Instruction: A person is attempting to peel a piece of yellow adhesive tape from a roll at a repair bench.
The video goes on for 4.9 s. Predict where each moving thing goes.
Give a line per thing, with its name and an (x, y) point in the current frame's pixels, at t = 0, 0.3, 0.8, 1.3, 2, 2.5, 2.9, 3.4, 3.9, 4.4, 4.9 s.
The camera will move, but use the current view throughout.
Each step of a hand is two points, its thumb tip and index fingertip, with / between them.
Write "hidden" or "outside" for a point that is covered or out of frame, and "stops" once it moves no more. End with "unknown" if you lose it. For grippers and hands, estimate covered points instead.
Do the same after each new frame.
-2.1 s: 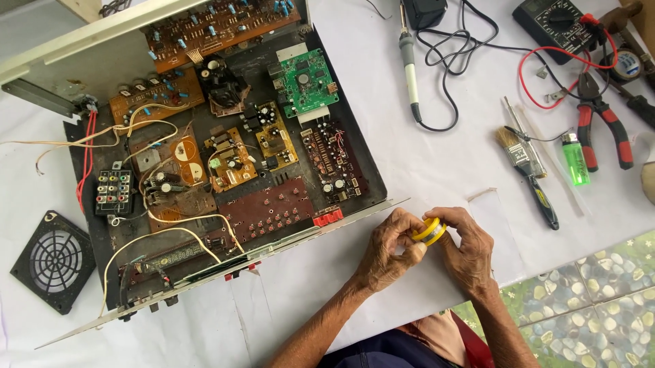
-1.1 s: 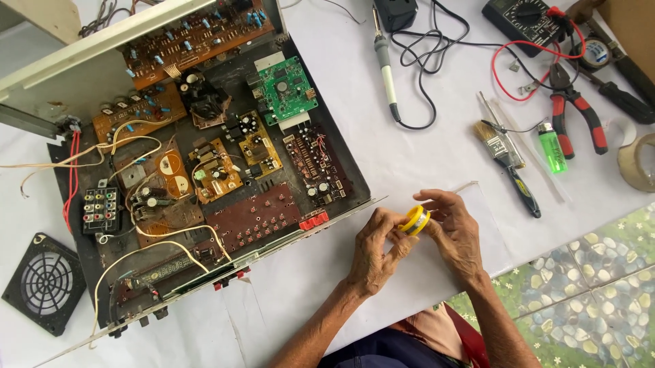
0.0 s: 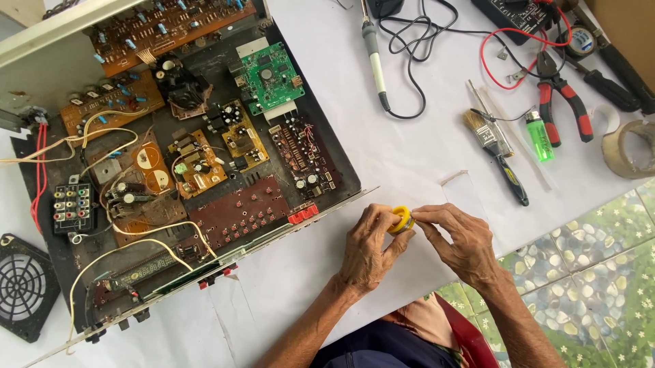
small yellow spool with silver winding: (400, 221) (401, 220) (403, 220) (410, 226) (413, 233) (416, 237) (406, 222) (410, 225) (412, 232) (412, 236) (411, 237)
left hand: (414, 227)/(400, 227) (413, 227)/(399, 227) (411, 226)/(400, 224) (414, 232)/(407, 226) (415, 236)/(410, 230) (420, 242)/(414, 233) (400, 225)/(405, 220) (408, 233)/(407, 225) (408, 241)/(409, 234) (404, 245)/(405, 242) (405, 245)/(404, 241)
right hand: (419, 218)/(413, 218) (420, 219)/(415, 219) (422, 218)/(418, 218) (427, 226)/(414, 213) (420, 238)/(418, 231) (430, 229)/(423, 230) (423, 230)/(412, 216) (417, 226)/(412, 212) (420, 228)/(413, 215) (420, 232)/(414, 222) (421, 233)/(415, 222)

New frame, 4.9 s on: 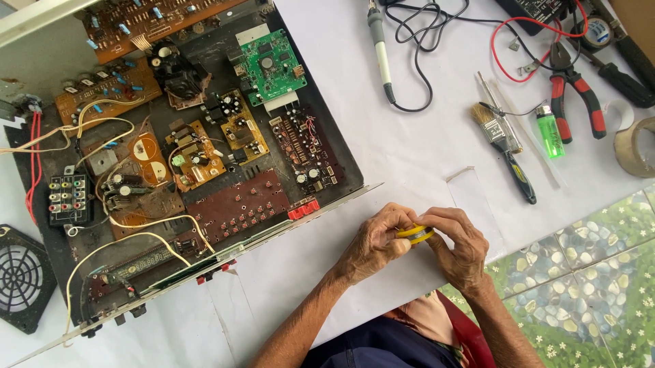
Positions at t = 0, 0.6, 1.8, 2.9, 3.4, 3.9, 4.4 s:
small yellow spool with silver winding: (416, 234) (411, 234) (409, 216) (410, 224) (407, 215) (404, 216) (410, 221)
left hand: (409, 242)/(408, 238) (411, 241)/(406, 237) (418, 228)/(409, 225) (420, 233)/(412, 232) (407, 223)/(403, 221) (415, 227)/(406, 225) (421, 234)/(414, 226)
right hand: (426, 230)/(420, 218) (420, 232)/(415, 222) (427, 220)/(425, 216) (422, 211)/(416, 210) (425, 212)/(422, 209) (426, 216)/(421, 215) (429, 219)/(421, 208)

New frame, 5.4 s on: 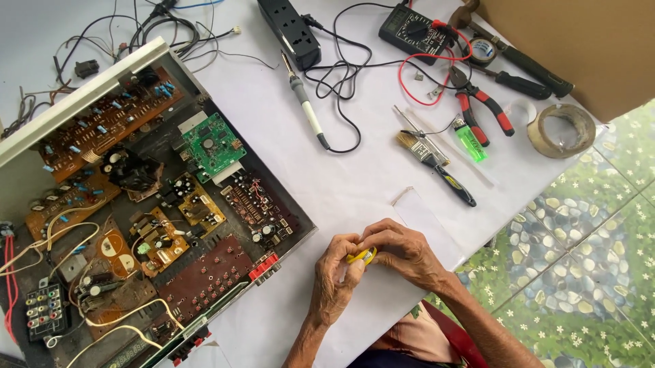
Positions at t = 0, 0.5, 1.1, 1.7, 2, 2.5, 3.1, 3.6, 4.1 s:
small yellow spool with silver winding: (362, 257) (363, 255) (366, 256) (372, 246) (371, 241) (383, 237) stops
left hand: (360, 262)/(363, 262) (359, 262)/(364, 258) (360, 262)/(366, 259) (358, 262)/(367, 249) (360, 260)/(365, 253) (366, 260)/(366, 252) (360, 268)/(364, 262) (361, 262)/(364, 256) (361, 261)/(366, 250)
right hand: (372, 255)/(360, 247) (370, 256)/(359, 245) (375, 253)/(362, 244) (381, 240)/(373, 228) (382, 236)/(373, 223) (389, 222)/(385, 210) (389, 226)/(381, 215) (388, 227)/(383, 214) (393, 222)/(390, 208)

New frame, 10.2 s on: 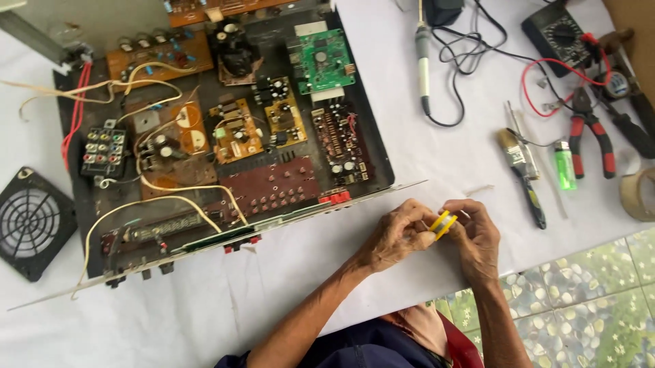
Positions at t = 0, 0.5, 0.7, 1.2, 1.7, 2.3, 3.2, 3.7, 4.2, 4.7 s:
left hand: (436, 236)/(438, 224) (429, 240)/(430, 232) (428, 241)/(429, 234) (426, 241)/(427, 234) (431, 238)/(432, 233) (428, 240)/(428, 235) (439, 238)/(440, 225) (439, 233)/(433, 221) (439, 235)/(431, 226) (438, 235)/(430, 227)
right hand: (451, 221)/(452, 207) (446, 227)/(446, 215) (446, 228)/(447, 217) (447, 228)/(446, 219) (447, 228)/(447, 217) (448, 232)/(449, 221) (447, 226)/(445, 212) (459, 225)/(458, 218) (448, 228)/(451, 225) (447, 228)/(449, 223)

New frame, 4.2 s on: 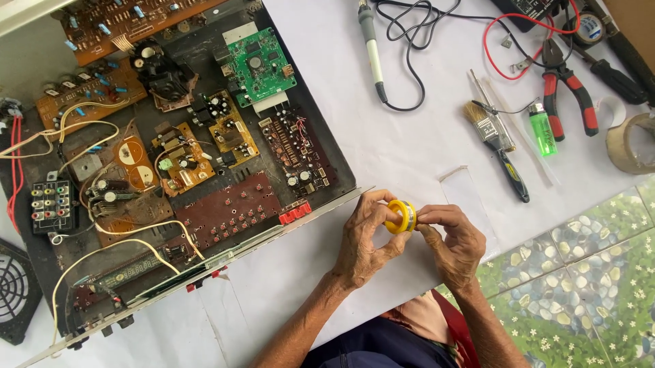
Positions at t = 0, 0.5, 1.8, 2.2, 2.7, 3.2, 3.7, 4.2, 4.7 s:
small yellow spool with silver winding: (401, 217) (401, 217) (411, 219) (413, 218) stops
left hand: (409, 233)/(400, 225) (408, 233)/(399, 226) (407, 227)/(405, 212) (411, 236)/(405, 215) (413, 237)/(407, 218) (412, 233)/(407, 221) (410, 232)/(404, 221) (406, 231)/(407, 215) (406, 232)/(411, 223)
right hand: (419, 222)/(422, 219) (418, 223)/(420, 217) (421, 221)/(427, 204) (424, 218)/(424, 200) (420, 215)/(417, 202) (422, 217)/(415, 201) (427, 221)/(425, 205) stops

